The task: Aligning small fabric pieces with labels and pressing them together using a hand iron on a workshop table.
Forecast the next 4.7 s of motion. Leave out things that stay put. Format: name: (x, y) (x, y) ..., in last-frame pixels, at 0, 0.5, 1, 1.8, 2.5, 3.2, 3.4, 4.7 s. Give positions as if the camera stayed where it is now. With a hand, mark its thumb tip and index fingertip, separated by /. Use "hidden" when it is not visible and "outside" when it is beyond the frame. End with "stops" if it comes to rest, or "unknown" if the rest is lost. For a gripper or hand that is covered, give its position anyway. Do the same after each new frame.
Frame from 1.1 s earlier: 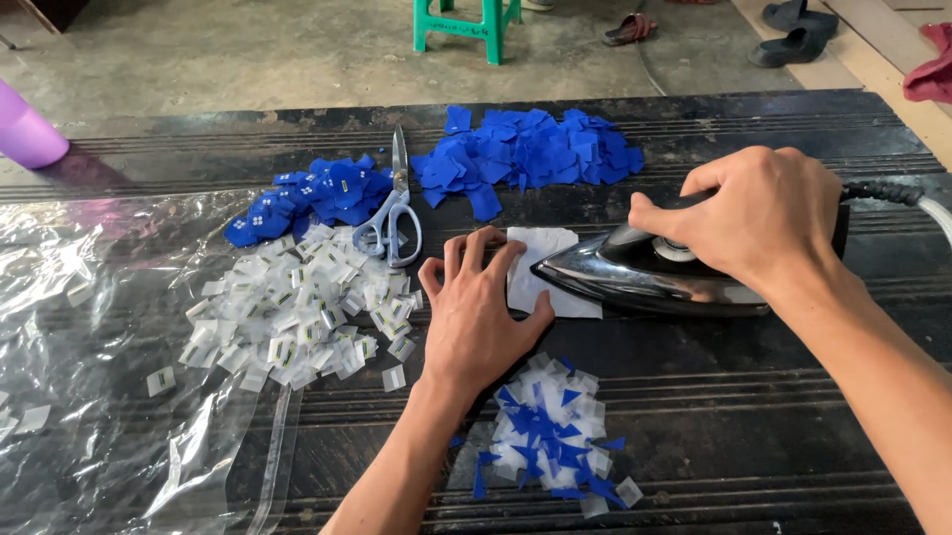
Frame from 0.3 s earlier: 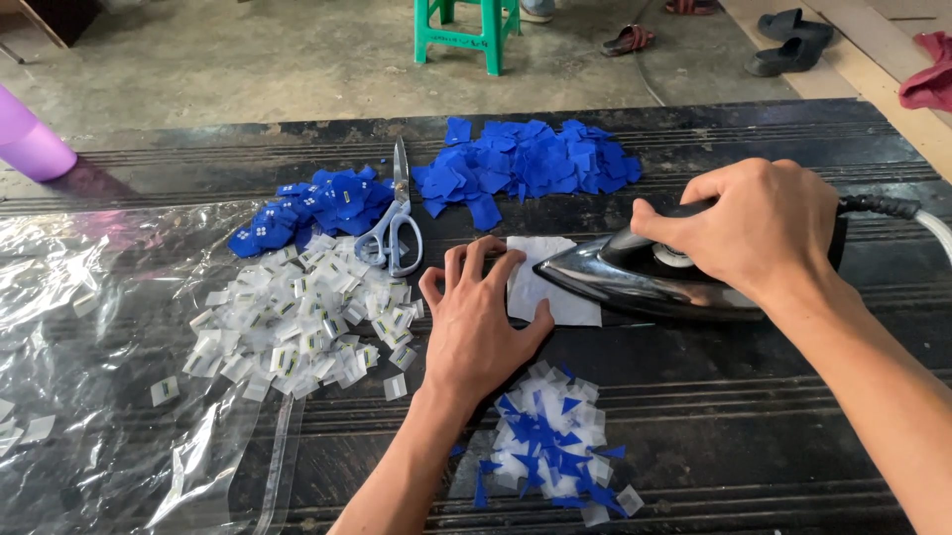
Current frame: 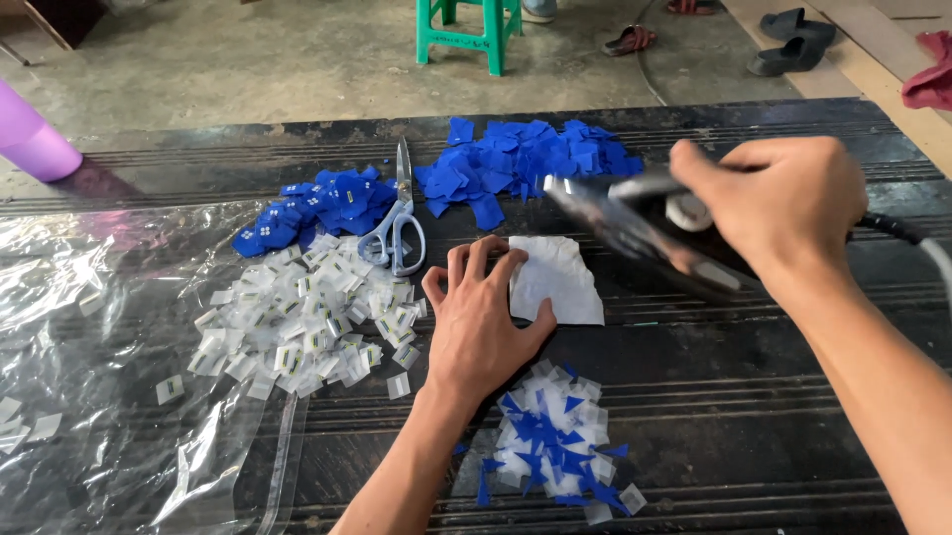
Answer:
black and chrome clothes iron: (693, 229) (682, 130) (687, 144) (681, 139) stops
white pressing sheet: (555, 279) (554, 281) (554, 278) (554, 266) (541, 234) (488, 256) (477, 243) (451, 244)
left hand: (547, 303)/(524, 263) (547, 302)/(524, 264) (548, 302)/(523, 264) (537, 311)/(535, 289) (509, 263)/(520, 260) (468, 286)/(467, 284) (503, 274)/(494, 269) (530, 283)/(518, 246)
right hand: (682, 148)/(705, 177) (758, 107)/(738, 141) (763, 142)/(739, 171) (621, 245)/(634, 257) (561, 279)/(552, 282) (558, 281)/(564, 291) (557, 278)/(564, 291) (540, 291)/(541, 258)

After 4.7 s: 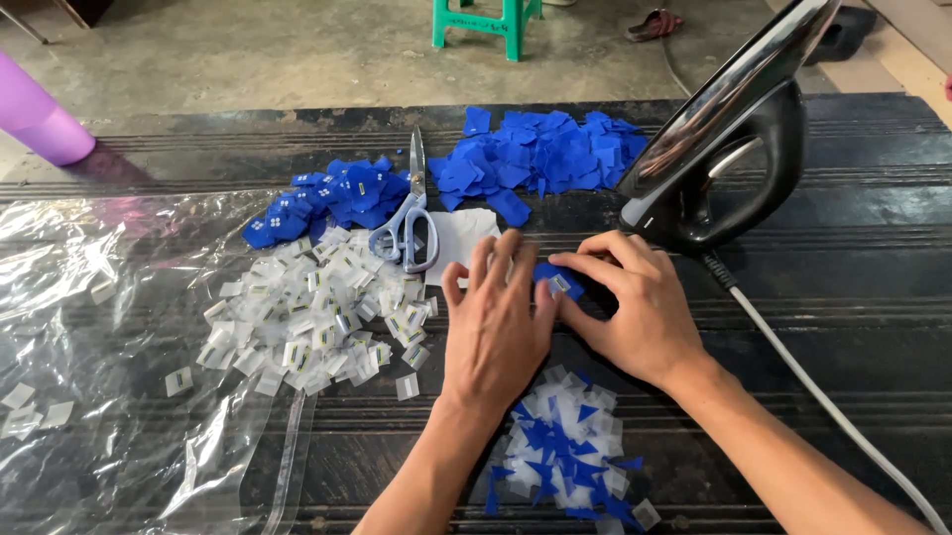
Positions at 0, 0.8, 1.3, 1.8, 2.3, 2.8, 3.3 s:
small blue fabric piece with label: (558, 282) (575, 255) (566, 255) (564, 259) stops
left hand: (545, 287)/(534, 248) (562, 278)/(539, 219) (562, 281)/(534, 218) (554, 289)/(536, 223) stops
right hand: (555, 295)/(557, 260) (573, 269)/(595, 259) (566, 278)/(567, 255) (565, 282)/(569, 261) (562, 275)/(566, 258) (562, 278)/(569, 256) (584, 264)/(572, 255)

